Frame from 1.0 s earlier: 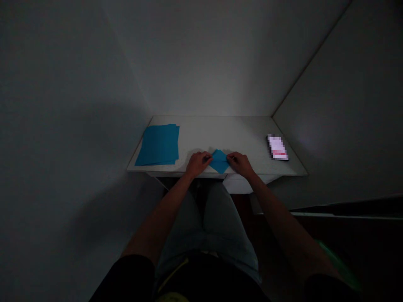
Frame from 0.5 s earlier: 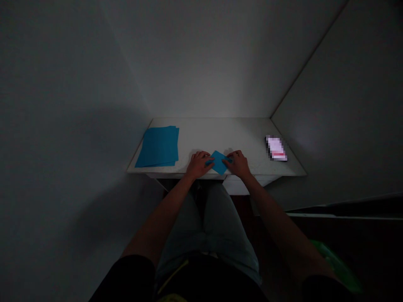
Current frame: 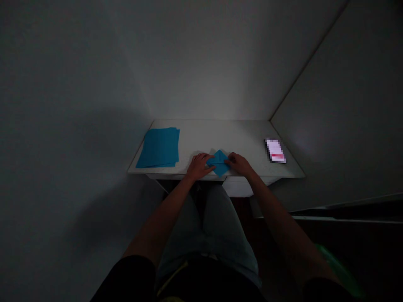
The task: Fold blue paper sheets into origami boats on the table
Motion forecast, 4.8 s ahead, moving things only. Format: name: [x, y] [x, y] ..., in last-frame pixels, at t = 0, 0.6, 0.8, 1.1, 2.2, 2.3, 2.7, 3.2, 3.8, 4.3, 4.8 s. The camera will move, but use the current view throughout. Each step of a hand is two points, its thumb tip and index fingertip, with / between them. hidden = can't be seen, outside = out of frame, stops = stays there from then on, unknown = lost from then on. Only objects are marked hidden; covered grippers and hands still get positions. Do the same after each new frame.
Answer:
blue origami paper boat: [219, 163] [217, 157] [216, 158] [216, 158] [216, 157] [216, 157] [212, 157] [213, 158] [214, 151] [214, 154] [211, 154]
left hand: [214, 167]/[214, 157] [214, 164]/[211, 153] [211, 161]/[208, 153] [209, 158]/[207, 155] [213, 162]/[211, 160] [212, 161]/[210, 158] [206, 157]/[209, 154] [209, 157]/[209, 157] [203, 150]/[201, 155] [209, 157]/[206, 159] [197, 147]/[199, 159]
right hand: [225, 161]/[228, 161] [224, 155]/[223, 153] [220, 161]/[220, 153] [222, 158]/[221, 155] [214, 160]/[218, 151] [214, 159]/[218, 151] [221, 157]/[217, 156] [217, 158]/[218, 159] [226, 152]/[228, 156] [219, 157]/[225, 159] [227, 151]/[223, 158]

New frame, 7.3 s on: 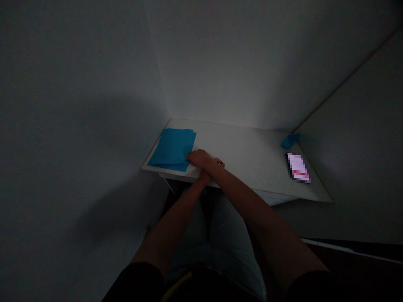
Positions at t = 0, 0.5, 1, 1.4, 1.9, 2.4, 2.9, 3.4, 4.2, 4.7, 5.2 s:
blue paper sheet: hidden [173, 148] [189, 137] [239, 156] [239, 167] [241, 162] [235, 161] [235, 162] [237, 167] [240, 168] [235, 169]

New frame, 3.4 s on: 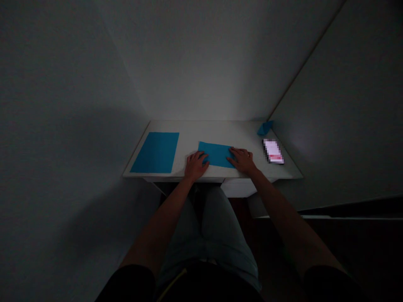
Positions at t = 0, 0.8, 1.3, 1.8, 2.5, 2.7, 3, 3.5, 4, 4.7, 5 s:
blue paper sheet: [217, 154] [218, 159] [221, 160] [217, 162] [212, 159] [213, 157] [216, 158] [216, 156] [217, 159] [218, 162] [220, 164]
left hand: [207, 163]/[209, 156] [210, 164]/[209, 154] [215, 177]/[216, 165] [212, 165]/[206, 159] [211, 168]/[214, 164] [208, 168]/[214, 163] [208, 165]/[210, 161] [212, 168]/[212, 162] [211, 164]/[211, 164] [207, 162]/[207, 157] [210, 165]/[206, 159]
right hand: [227, 158]/[228, 149] [227, 171]/[228, 168] [234, 159]/[230, 157] [220, 167]/[222, 160] [220, 168]/[219, 166] [221, 169]/[214, 167] [214, 167]/[211, 162] [213, 162]/[217, 156] [221, 167]/[220, 159] [228, 160]/[230, 156] [228, 165]/[235, 160]

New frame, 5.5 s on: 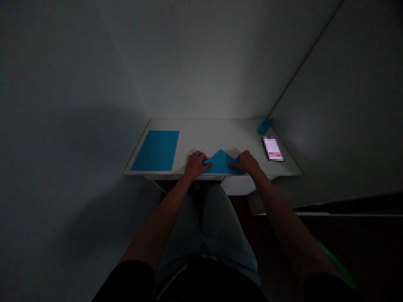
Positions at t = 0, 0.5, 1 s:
left hand: [211, 164]/[207, 160] [206, 158]/[207, 154] [199, 164]/[203, 163]
right hand: [229, 165]/[236, 160] [235, 158]/[232, 157] [232, 166]/[228, 165]

